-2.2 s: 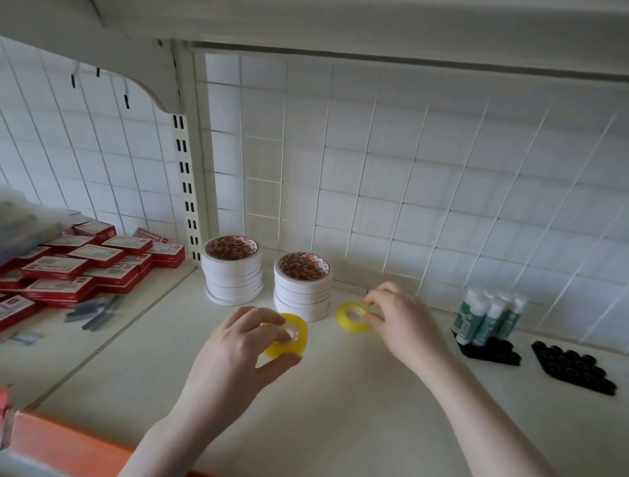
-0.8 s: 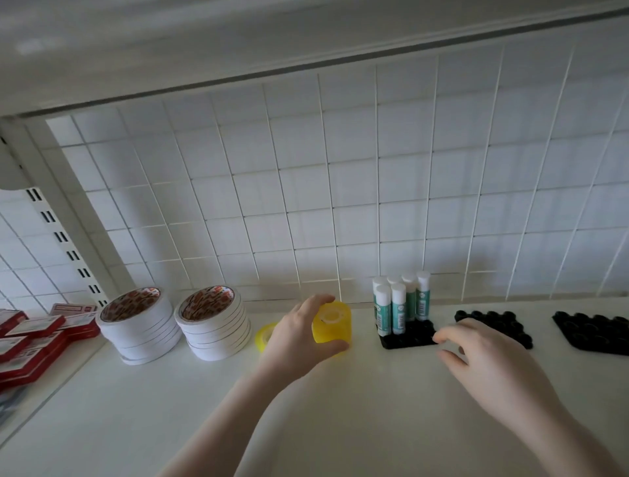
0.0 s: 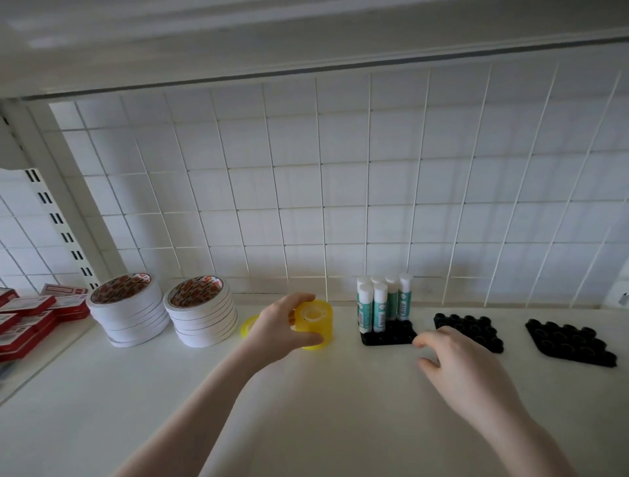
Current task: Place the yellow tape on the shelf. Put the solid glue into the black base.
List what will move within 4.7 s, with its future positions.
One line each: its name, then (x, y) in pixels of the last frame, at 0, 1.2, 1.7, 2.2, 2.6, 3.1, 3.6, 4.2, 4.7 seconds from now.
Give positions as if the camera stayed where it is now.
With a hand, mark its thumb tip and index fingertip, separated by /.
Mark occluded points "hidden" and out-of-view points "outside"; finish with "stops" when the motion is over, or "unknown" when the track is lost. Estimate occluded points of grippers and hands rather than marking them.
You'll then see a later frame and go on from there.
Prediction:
white double-sided tape roll: hidden outside outside outside outside outside outside (511, 451) (334, 391)
green and white glue stick: hidden outside outside outside outside outside outside outside (448, 307)
left hand: (325, 345)/(318, 298) (601, 437)/(566, 382) outside outside outside outside outside outside (369, 428)/(349, 422)
right hand: (416, 346)/(405, 329) outside outside outside outside outside outside outside (445, 287)/(439, 280)

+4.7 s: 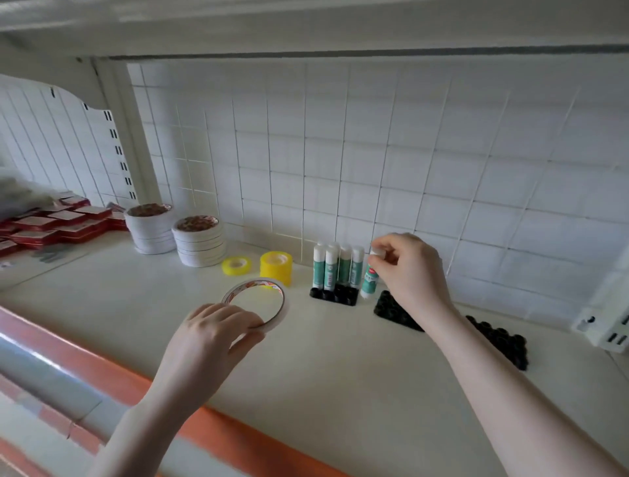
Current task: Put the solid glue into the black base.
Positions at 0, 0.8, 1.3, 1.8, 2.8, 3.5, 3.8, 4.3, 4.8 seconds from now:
white double-sided tape roll: (255, 305) (248, 300) (231, 292) (150, 247) (135, 202) (141, 204) (141, 204) (135, 203) (122, 201)
green and white glue stick: (371, 272) (342, 272) stops
left hand: (262, 330)/(257, 328) (257, 322)/(250, 323) (242, 315)/(236, 318) (158, 271)/(157, 273) (136, 217)/(137, 214) (141, 217)/(146, 214) (138, 218)/(146, 214) (134, 218)/(147, 211) (132, 257)/(134, 240)
right hand: (375, 257)/(372, 250) (347, 258)/(346, 258) (343, 253)/(340, 240) (248, 291)/(252, 285) (186, 292)/(185, 288) (175, 277)/(185, 285) (175, 278)/(185, 285) (174, 279)/(184, 285) (236, 316)/(242, 300)

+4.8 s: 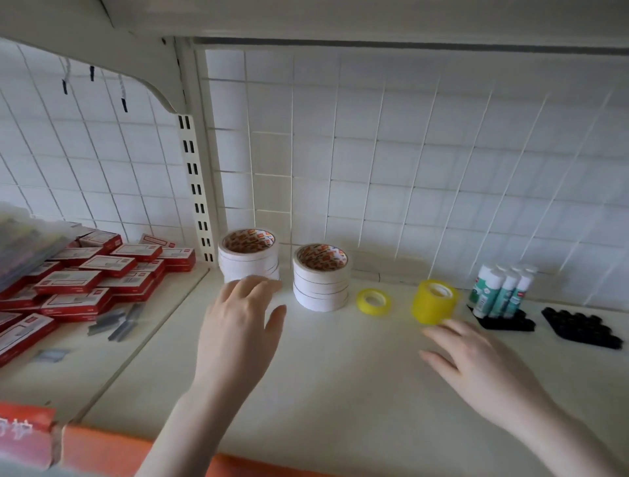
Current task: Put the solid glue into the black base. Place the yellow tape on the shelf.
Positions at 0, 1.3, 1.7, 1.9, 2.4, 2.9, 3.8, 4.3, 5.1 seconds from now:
left hand: (277, 318)/(277, 294) outside outside outside outside outside outside outside outside
right hand: (425, 369)/(430, 349) outside outside outside outside outside outside outside outside

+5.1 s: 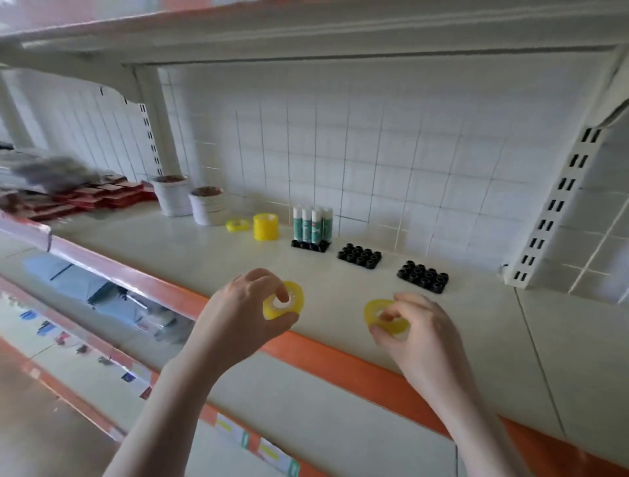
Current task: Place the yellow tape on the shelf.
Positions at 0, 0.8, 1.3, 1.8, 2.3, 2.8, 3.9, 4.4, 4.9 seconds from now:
yellow tape roll: (283, 301) (202, 231) (185, 231) (184, 229) (184, 229) (183, 229) (236, 217) stops
yellow tape roll: (386, 317) (269, 216) (242, 202) (235, 218) (236, 221) (237, 223) stops
left hand: (296, 317)/(283, 304) (210, 237)/(203, 230) (192, 236)/(188, 230) (191, 231)/(187, 227) (190, 231)/(188, 228) (191, 231)/(187, 227) (242, 220)/(240, 208) (243, 227)/(239, 205) (248, 225)/(243, 207)
right hand: (373, 333)/(383, 327) (260, 224)/(267, 222) (236, 206)/(243, 205) (231, 224)/(237, 221) (228, 230)/(237, 212) (232, 231)/(239, 219) (281, 205)/(286, 204) (284, 217)/(288, 217) (286, 222)/(291, 223)

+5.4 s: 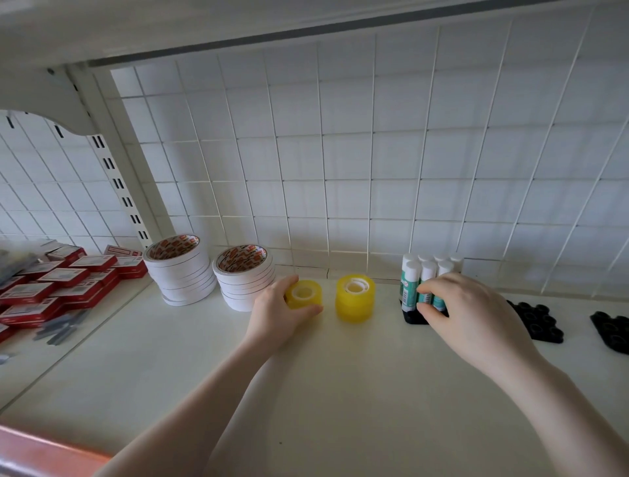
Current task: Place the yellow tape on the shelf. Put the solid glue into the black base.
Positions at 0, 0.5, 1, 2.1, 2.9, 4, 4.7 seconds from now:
left hand: (320, 306)/(296, 272) (316, 322)/(292, 279) (468, 396)/(439, 346) outside outside outside outside
right hand: (419, 294)/(420, 290) (491, 317)/(479, 303) outside outside unknown

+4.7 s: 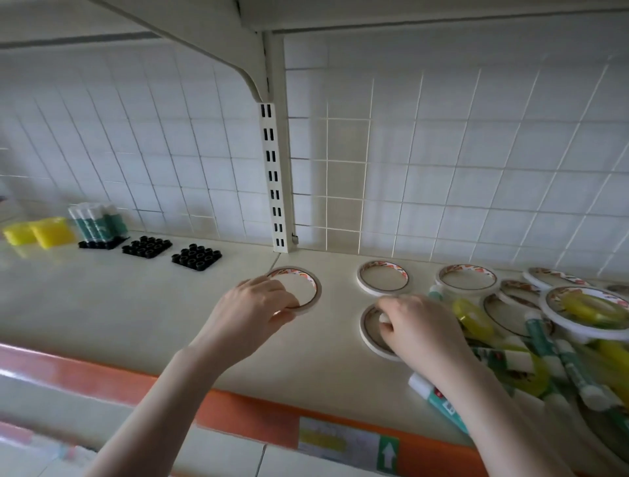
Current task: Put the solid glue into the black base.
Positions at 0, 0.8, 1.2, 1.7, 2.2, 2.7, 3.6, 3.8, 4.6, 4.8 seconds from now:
white double-sided tape roll: (292, 289) (96, 285) outside outside outside outside outside outside outside outside
green and white glue stick: (385, 319) (217, 276) (110, 251) (100, 216) (106, 221) stops
left hand: (291, 317)/(294, 312) (108, 315)/(113, 307) outside outside/(6, 273) (5, 271)/(18, 274) (2, 273)/(14, 275) outside outside outside outside
right hand: (384, 309)/(381, 310) (225, 261)/(217, 255) (118, 232)/(119, 226) (103, 202)/(103, 198) (110, 210)/(107, 206) (112, 211)/(110, 213) (26, 221)/(42, 229) outside/(15, 243) outside outside

